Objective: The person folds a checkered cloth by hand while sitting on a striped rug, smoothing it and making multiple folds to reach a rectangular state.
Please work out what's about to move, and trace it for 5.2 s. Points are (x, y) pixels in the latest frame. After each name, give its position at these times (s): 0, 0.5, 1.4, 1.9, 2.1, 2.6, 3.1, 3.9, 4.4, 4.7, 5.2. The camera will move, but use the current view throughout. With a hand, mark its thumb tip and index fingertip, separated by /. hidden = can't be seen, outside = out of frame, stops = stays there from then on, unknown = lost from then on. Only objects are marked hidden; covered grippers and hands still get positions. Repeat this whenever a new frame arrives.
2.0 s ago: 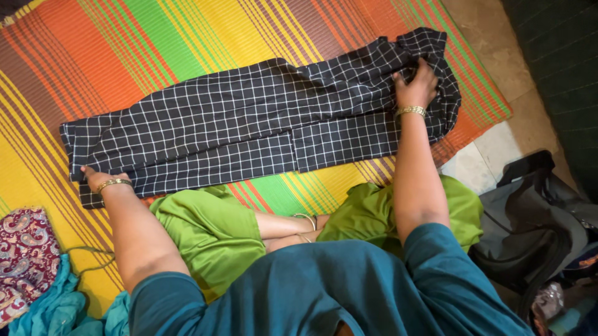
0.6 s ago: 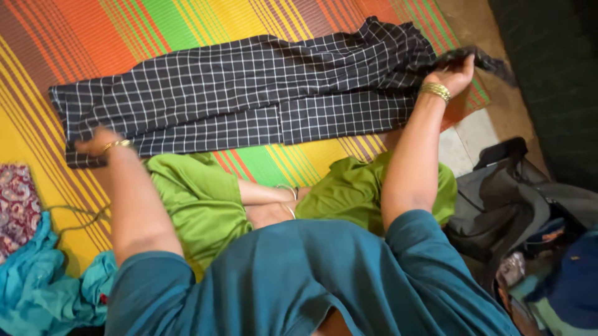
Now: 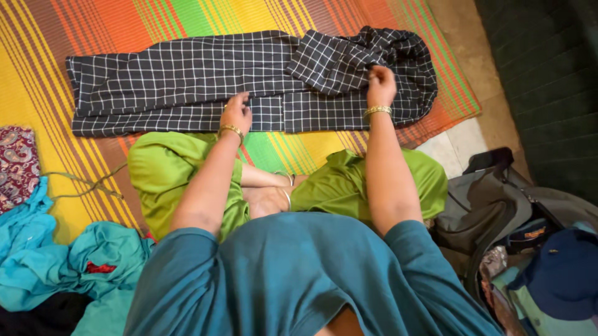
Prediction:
black-and-white checkered shirt: (254, 82) (255, 84) (254, 81) (259, 81) (263, 83) (263, 74) (250, 77) (263, 61) (268, 60) (267, 57) (264, 56)
left hand: (245, 108)/(245, 93) (298, 84)/(295, 86) (350, 130)/(368, 114) (263, 108)/(259, 89) (264, 109)/(259, 91) (260, 103)/(251, 85) (272, 63)/(263, 46) (274, 54)/(265, 34) (279, 53)/(267, 32) (276, 50)/(263, 28) (272, 50)/(257, 27)
right hand: (367, 75)/(368, 68) (373, 73)/(383, 68) (468, 65)/(456, 62) (391, 78)/(403, 89) (392, 77)/(396, 87) (441, 97)/(447, 99) (416, 35)/(430, 37) (345, 18)/(349, 11) (351, 34)/(370, 16) (415, 30)/(439, 20) (419, 29)/(446, 20)

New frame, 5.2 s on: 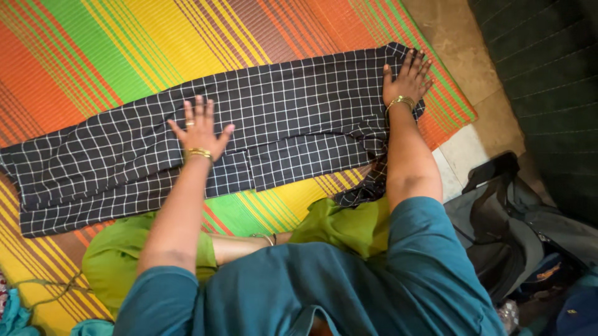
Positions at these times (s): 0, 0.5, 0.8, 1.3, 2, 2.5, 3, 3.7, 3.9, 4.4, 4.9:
black-and-white checkered shirt: (224, 133) (225, 159) (224, 163) (227, 140) (240, 151) (248, 141) (250, 136) (255, 126) (247, 125) (252, 121) (230, 138)
left hand: (231, 127)/(210, 104) (57, 165)/(16, 160) (50, 170)/(11, 167) (84, 175)/(53, 175) (346, 152)/(340, 143) (262, 120)/(256, 121) (237, 88)/(228, 85) (247, 115)/(233, 106) (241, 118)/(226, 107) (224, 91)/(207, 74) (205, 126)/(185, 113)
right hand: (387, 67)/(415, 50) (399, 86)/(428, 68) (396, 94)/(427, 75) (395, 144)/(419, 149) (386, 116)/(389, 102) (373, 112)/(384, 97) (360, 136)/(368, 104) (382, 85)/(390, 75) (403, 60)/(416, 45) (436, 35)/(450, 25) (397, 49)/(413, 38)

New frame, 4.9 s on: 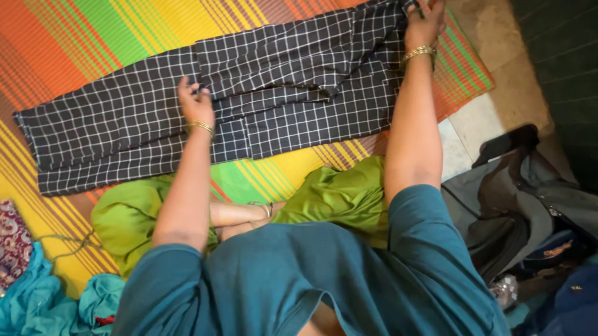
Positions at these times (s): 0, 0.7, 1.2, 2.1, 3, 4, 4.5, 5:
black-and-white checkered shirt: (229, 101) (239, 97) (236, 100) (225, 108) (221, 110) (141, 2) (210, 68) (207, 82)
left hand: (204, 88)/(184, 73) (246, 130)/(227, 111) (245, 136)/(227, 116) (230, 132)/(204, 115) (75, 131)/(76, 133) outside (63, 137)/(79, 133) (64, 163)/(76, 168)
right hand: (411, 2)/outside (326, 116)/(332, 80) (314, 142)/(313, 111) (303, 121)/(318, 91) (347, 81)/(354, 87) unknown

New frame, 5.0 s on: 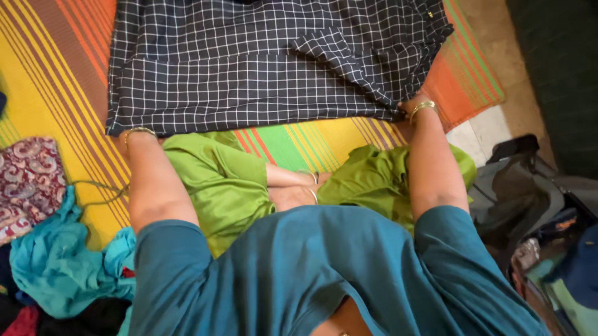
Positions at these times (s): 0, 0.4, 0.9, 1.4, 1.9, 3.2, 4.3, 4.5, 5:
black-and-white checkered shirt: (271, 58) (276, 65) (274, 64) (261, 64) (265, 65) (264, 62) (291, 57) (284, 54) (276, 51)
left hand: (122, 117)/(128, 125) (129, 117)/(133, 128) (120, 127)/(105, 143) (212, 100)/(189, 85) (214, 104)/(186, 91) (214, 98)/(183, 86) (127, 124)/(105, 129) (108, 133)/(97, 134) (96, 119)/(67, 114)
right hand: (397, 102)/(411, 97) (372, 93)/(387, 67) (333, 111)/(341, 77) (327, 115)/(328, 90) (349, 96)/(357, 89) (459, 60)/(460, 53) (440, 103)/(450, 107) (440, 103)/(453, 108) (454, 70)/(477, 65)

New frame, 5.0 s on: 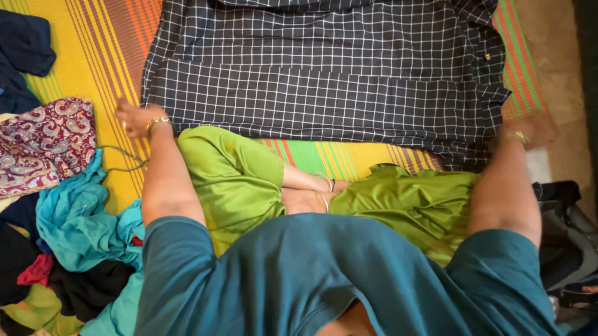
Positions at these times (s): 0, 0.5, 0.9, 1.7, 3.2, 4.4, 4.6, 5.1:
black-and-white checkered shirt: (325, 67) (337, 60) (333, 57) (341, 48) (336, 52) (331, 53) stops
left hand: (147, 109)/(122, 100) (287, 48)/(302, 20) (288, 20)/(286, 15) outside (251, 3)/outside (352, 79)/(348, 54) stops
right hand: (509, 115)/(535, 114) (390, 86)/(407, 70) (391, 83)/(414, 67) (400, 82)/(424, 64) (406, 87)/(431, 68) outside (593, 22)/(579, 6) (475, 27)/(464, 41)

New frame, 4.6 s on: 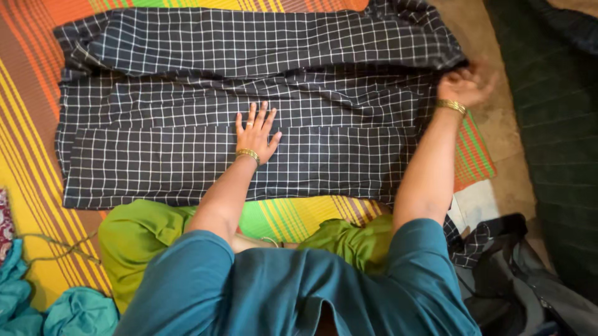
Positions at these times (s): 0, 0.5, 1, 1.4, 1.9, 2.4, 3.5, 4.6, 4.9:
black-and-white checkered shirt: (257, 105) (253, 108) (263, 109) (266, 114) (268, 130) (264, 130) (261, 127) (262, 116) (268, 115)
left hand: (279, 134)/(273, 109) (278, 134)/(272, 109) (280, 134)/(273, 111) (247, 130)/(232, 110) (111, 186)/(90, 195) (64, 189)/(73, 175) (78, 170)/(62, 163) (144, 87)/(116, 68) (286, 133)/(276, 109)
right hand: (496, 69)/(481, 55) (391, 78)/(383, 90) (340, 102)/(335, 96) (380, 132)/(375, 130) (448, 183)/(448, 186) (434, 216)/(434, 218) (397, 159)/(409, 147) (347, 150)/(372, 131) (353, 143)/(370, 129)

